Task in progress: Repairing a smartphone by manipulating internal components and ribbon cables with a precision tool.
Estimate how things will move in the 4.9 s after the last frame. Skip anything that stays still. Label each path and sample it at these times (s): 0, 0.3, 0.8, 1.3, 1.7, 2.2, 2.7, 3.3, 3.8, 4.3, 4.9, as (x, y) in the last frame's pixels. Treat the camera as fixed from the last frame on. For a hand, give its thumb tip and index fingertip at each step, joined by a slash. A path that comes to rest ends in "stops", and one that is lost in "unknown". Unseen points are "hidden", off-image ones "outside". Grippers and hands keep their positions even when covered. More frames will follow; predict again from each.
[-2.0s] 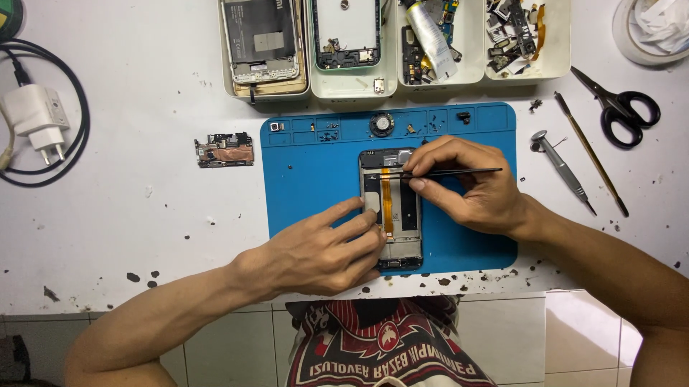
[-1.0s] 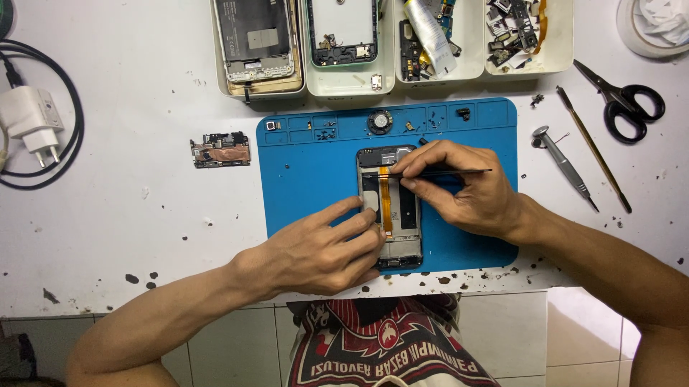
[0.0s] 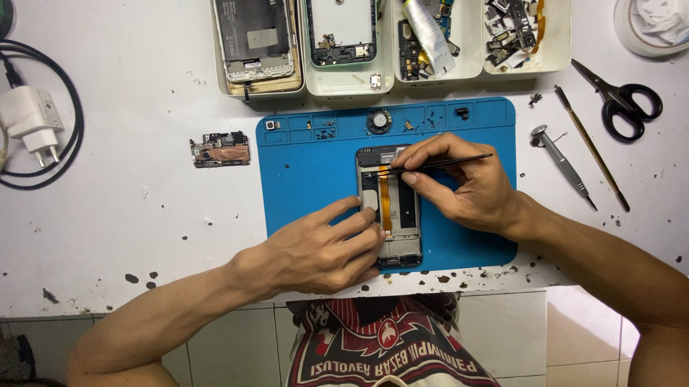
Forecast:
black tweezers: (433, 164) (432, 165) (433, 161) (431, 168) (431, 169) (437, 156) (445, 157) (445, 161) (445, 160) (431, 171) (430, 175)
left hand: (383, 267)/(372, 246) (384, 265)/(371, 244) (383, 265)/(372, 244) (382, 264)/(371, 244) (385, 266)/(371, 244) (382, 272)/(372, 241) (353, 198)/(351, 190) (349, 189)/(350, 182) (373, 231)/(383, 197) (378, 254)/(387, 214) (378, 253)/(387, 215)
right hand: (405, 173)/(409, 165) (403, 173)/(408, 166) (406, 170)/(408, 160) (404, 176)/(407, 168) (399, 176)/(403, 170) (405, 171)/(409, 157) (416, 169)/(422, 155) (417, 171)/(427, 156) (414, 169)/(420, 156) (402, 179)/(404, 171) (400, 180)/(401, 176)

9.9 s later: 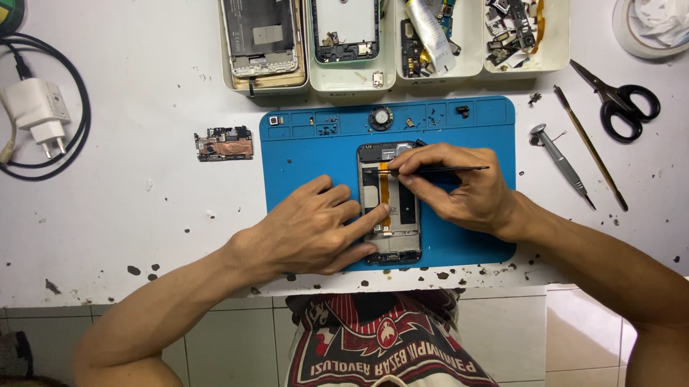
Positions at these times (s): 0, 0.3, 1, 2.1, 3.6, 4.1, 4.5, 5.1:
black tweezers: (431, 170) (431, 171) (431, 169) (431, 171) (431, 163) (428, 166) (428, 164) (496, 113)
left hand: (378, 246)/(389, 209) (378, 246)/(389, 209) (378, 246)/(390, 209) (379, 246)/(390, 209) (378, 246)/(390, 210) (379, 245)/(390, 209) (379, 246)/(390, 208) (372, 230)/(373, 212)
right hand: (400, 172)/(403, 172) (400, 174)/(403, 174) (401, 173)/(402, 172) (400, 176)/(401, 174) (403, 168)/(404, 164) (401, 171)/(403, 167) (401, 170)/(402, 166) (463, 125)/(464, 116)

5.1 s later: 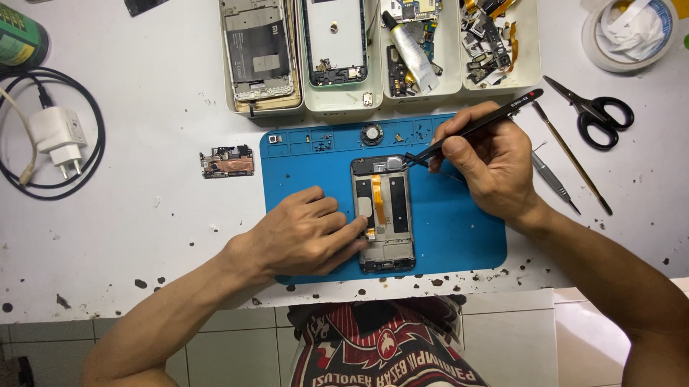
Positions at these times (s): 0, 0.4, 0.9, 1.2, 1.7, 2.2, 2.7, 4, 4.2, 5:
black tweezers: (475, 127) (462, 139) (419, 211) (410, 220) (401, 209) (390, 199) (402, 165) (314, 213) (314, 213) (314, 196)
thin black screwdriver: hidden (422, 161) (422, 161) (422, 161) (422, 161) (422, 161) hidden (421, 163) (421, 164) (433, 142)
left hand: (367, 239)/(367, 222) (357, 219)/(360, 211) (374, 240)/(368, 225) (369, 232)/(362, 220) (348, 217)/(345, 212) (335, 200)/(338, 203) (345, 200)/(349, 176) (321, 179)/(314, 172) (319, 181)/(311, 171) (357, 208)/(363, 180)
right hand: (445, 138)/(447, 131) (448, 142)/(442, 147) (402, 227)/(392, 212) (403, 237)/(389, 216) (410, 214)/(398, 197) (413, 193)/(399, 191) (428, 166)/(408, 189) (428, 171)/(426, 160) (424, 169)/(422, 151) (438, 151)/(434, 122)

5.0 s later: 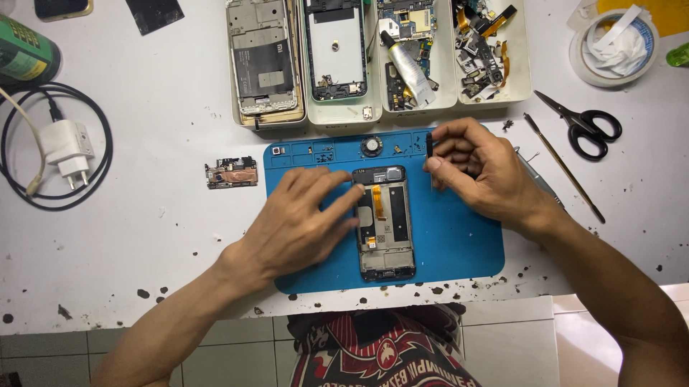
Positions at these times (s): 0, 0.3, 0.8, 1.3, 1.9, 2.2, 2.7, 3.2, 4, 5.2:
black tweezers: (316, 206) (316, 200) (316, 200) (316, 200) (316, 200) (316, 200) (316, 200) (318, 222) (417, 117) hidden
thin black screwdriver: (431, 154) (427, 152) (420, 158) (415, 172) (414, 174) (415, 174) (417, 171) (410, 178) stops
left hand: (358, 217)/(363, 190) (370, 251)/(374, 218) (367, 251)/(365, 227) (362, 236)/(370, 201) (358, 232)/(364, 211) (352, 218)/(357, 208) (328, 199)/(297, 203) (320, 206)/(304, 222) (366, 242)/(374, 205) (371, 252)/(375, 217)
right hand: (436, 162)/(431, 134) (429, 164)/(422, 128) (421, 171)/(417, 148) (419, 178)/(412, 162) (417, 181)/(410, 165) (415, 180)/(409, 166) (421, 180)/(414, 163) (404, 207)/(406, 190) (408, 122)/(404, 112) (358, 175)/(345, 178)

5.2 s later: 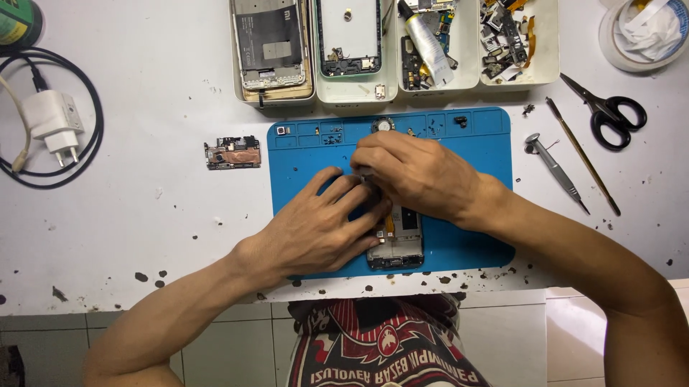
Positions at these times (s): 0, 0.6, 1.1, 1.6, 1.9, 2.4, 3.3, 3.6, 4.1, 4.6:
black tweezers: hidden (399, 135) (392, 142) (390, 140) (412, 106) (381, 171) (320, 214) stops
left hand: (381, 241)/(386, 204) (381, 240)/(387, 202) (381, 240)/(386, 201) (383, 241)/(387, 202) (381, 238)/(385, 203) (298, 140)/(302, 129) (269, 109)/(273, 100) (268, 106)/(269, 104) (301, 130)/(303, 125) (352, 202)/(367, 181)
right hand: (370, 159)/(357, 162) (374, 150)/(378, 138) (370, 155)/(374, 143) (368, 157)/(370, 145) (382, 131)/(385, 119) (356, 180)/(346, 162) (330, 223)/(316, 231) (434, 173)/(428, 143) (442, 174)/(448, 167) (437, 160)/(436, 153)

